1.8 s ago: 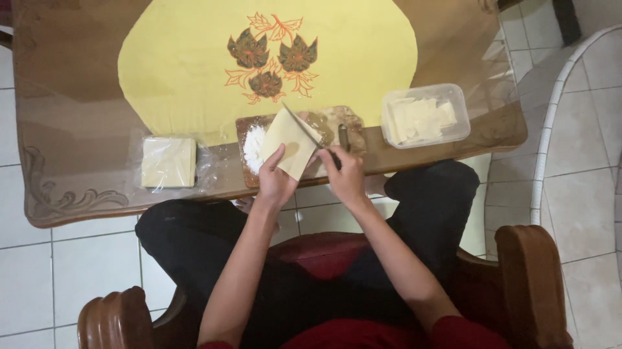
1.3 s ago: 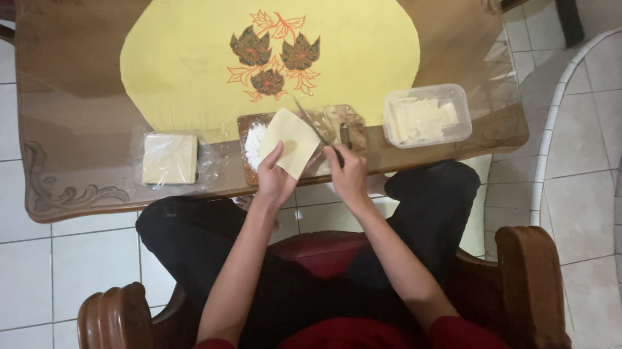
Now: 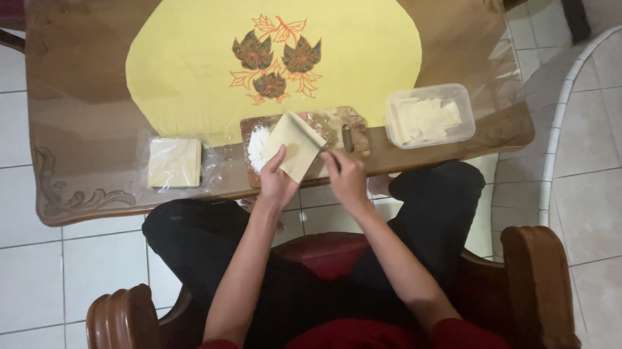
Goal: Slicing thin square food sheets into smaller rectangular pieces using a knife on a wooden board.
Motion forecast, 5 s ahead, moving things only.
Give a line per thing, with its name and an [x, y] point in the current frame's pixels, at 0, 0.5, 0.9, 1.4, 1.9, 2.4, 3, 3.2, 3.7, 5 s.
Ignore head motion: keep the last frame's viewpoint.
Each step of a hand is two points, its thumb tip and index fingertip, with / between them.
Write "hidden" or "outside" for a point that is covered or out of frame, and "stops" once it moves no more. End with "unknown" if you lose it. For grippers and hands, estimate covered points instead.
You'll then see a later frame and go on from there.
pale yellow square dough sheet: [294, 146] [294, 147] [281, 141] [277, 139] [278, 138] [301, 145] [306, 144] [295, 155] [294, 151] [297, 157]
black-handled knife: [315, 143] [304, 154] [306, 161] [314, 160] [304, 158] [343, 126] [306, 163] [300, 183] [299, 179] [325, 152]
left hand: [284, 142]/[299, 133] [285, 132]/[301, 120] [266, 126]/[283, 112] [257, 126]/[274, 113] [259, 127]/[275, 112] [287, 140]/[302, 131] [267, 137]/[296, 122] [257, 133]/[287, 117] [259, 142]/[289, 115] [288, 157]/[293, 115]
right hand: [321, 156]/[323, 158] [312, 166]/[315, 166] [318, 168]/[316, 183] [317, 166]/[314, 178] [313, 170]/[309, 178] [322, 143]/[328, 153] [310, 165]/[314, 166] [297, 182]/[297, 181] [298, 177]/[299, 177] [325, 161]/[337, 147]

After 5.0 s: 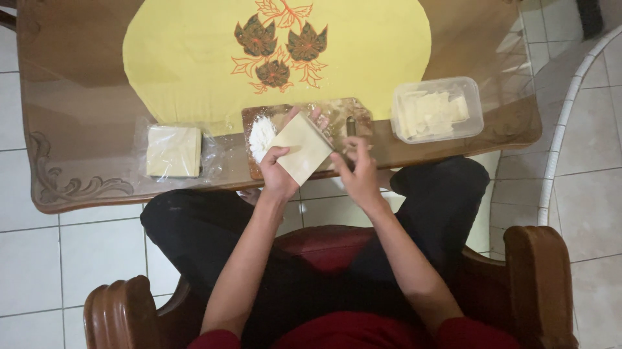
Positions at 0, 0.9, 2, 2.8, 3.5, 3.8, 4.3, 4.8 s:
pale yellow square dough sheet: [300, 148] [301, 147] [277, 133] stops
black-handled knife: [328, 144] [332, 134] [303, 152] [295, 155] [298, 154] [292, 155] [306, 143] [302, 145]
left hand: [291, 149]/[297, 104] [283, 140]/[295, 108] [262, 142]/[263, 99] [270, 142]/[262, 99] [272, 141]/[262, 102] [267, 142]/[258, 101] [255, 130]/[259, 101] [262, 130]/[262, 98]
right hand: [328, 153]/[341, 140] [339, 149]/[345, 141] [314, 168]/[316, 162] [303, 173]/[307, 168] [306, 171]/[310, 170] [303, 173]/[305, 172] [314, 160]/[316, 158] [312, 163]/[312, 160]

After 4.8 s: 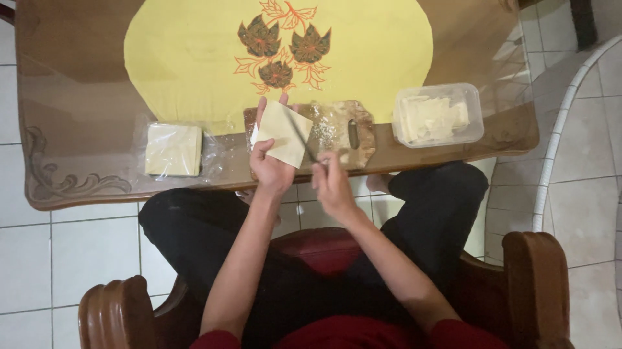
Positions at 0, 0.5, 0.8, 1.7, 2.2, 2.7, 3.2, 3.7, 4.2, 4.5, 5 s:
pale yellow square dough sheet: [283, 133] [284, 134] [283, 134] [286, 133] [290, 135] [294, 135] [292, 137] [298, 137] stops
black-handled knife: [306, 146] [298, 154] [311, 147] [312, 153] [310, 152] [303, 149] [314, 137] [306, 150] [309, 149] [310, 149] [320, 134]
left hand: [268, 129]/[268, 98] [265, 133]/[265, 100] [266, 132]/[267, 100] [269, 129]/[277, 100] [272, 130]/[280, 101] [278, 128]/[289, 100] [276, 128]/[287, 102] [281, 131]/[295, 102] [287, 130]/[303, 101] [286, 129]/[303, 102] [282, 136]/[299, 108]
right hand: [315, 164]/[316, 161] [310, 170]/[311, 167] [317, 164]/[316, 161] [314, 165]/[318, 165] [313, 163]/[318, 162] [308, 167]/[318, 164] [319, 155]/[326, 154] [310, 164]/[318, 160] [312, 162]/[320, 155] [312, 163]/[322, 159] [322, 150]/[335, 154]

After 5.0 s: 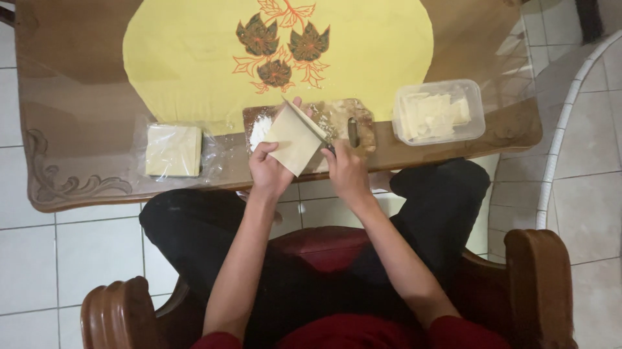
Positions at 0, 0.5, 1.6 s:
black-handled knife: [317, 134] [311, 151] [324, 145]
left hand: [278, 137]/[294, 109] [274, 131]/[290, 101] [274, 142]/[280, 98]
right hand: [319, 150]/[333, 154] [309, 162]/[317, 159] [327, 151]/[328, 151]

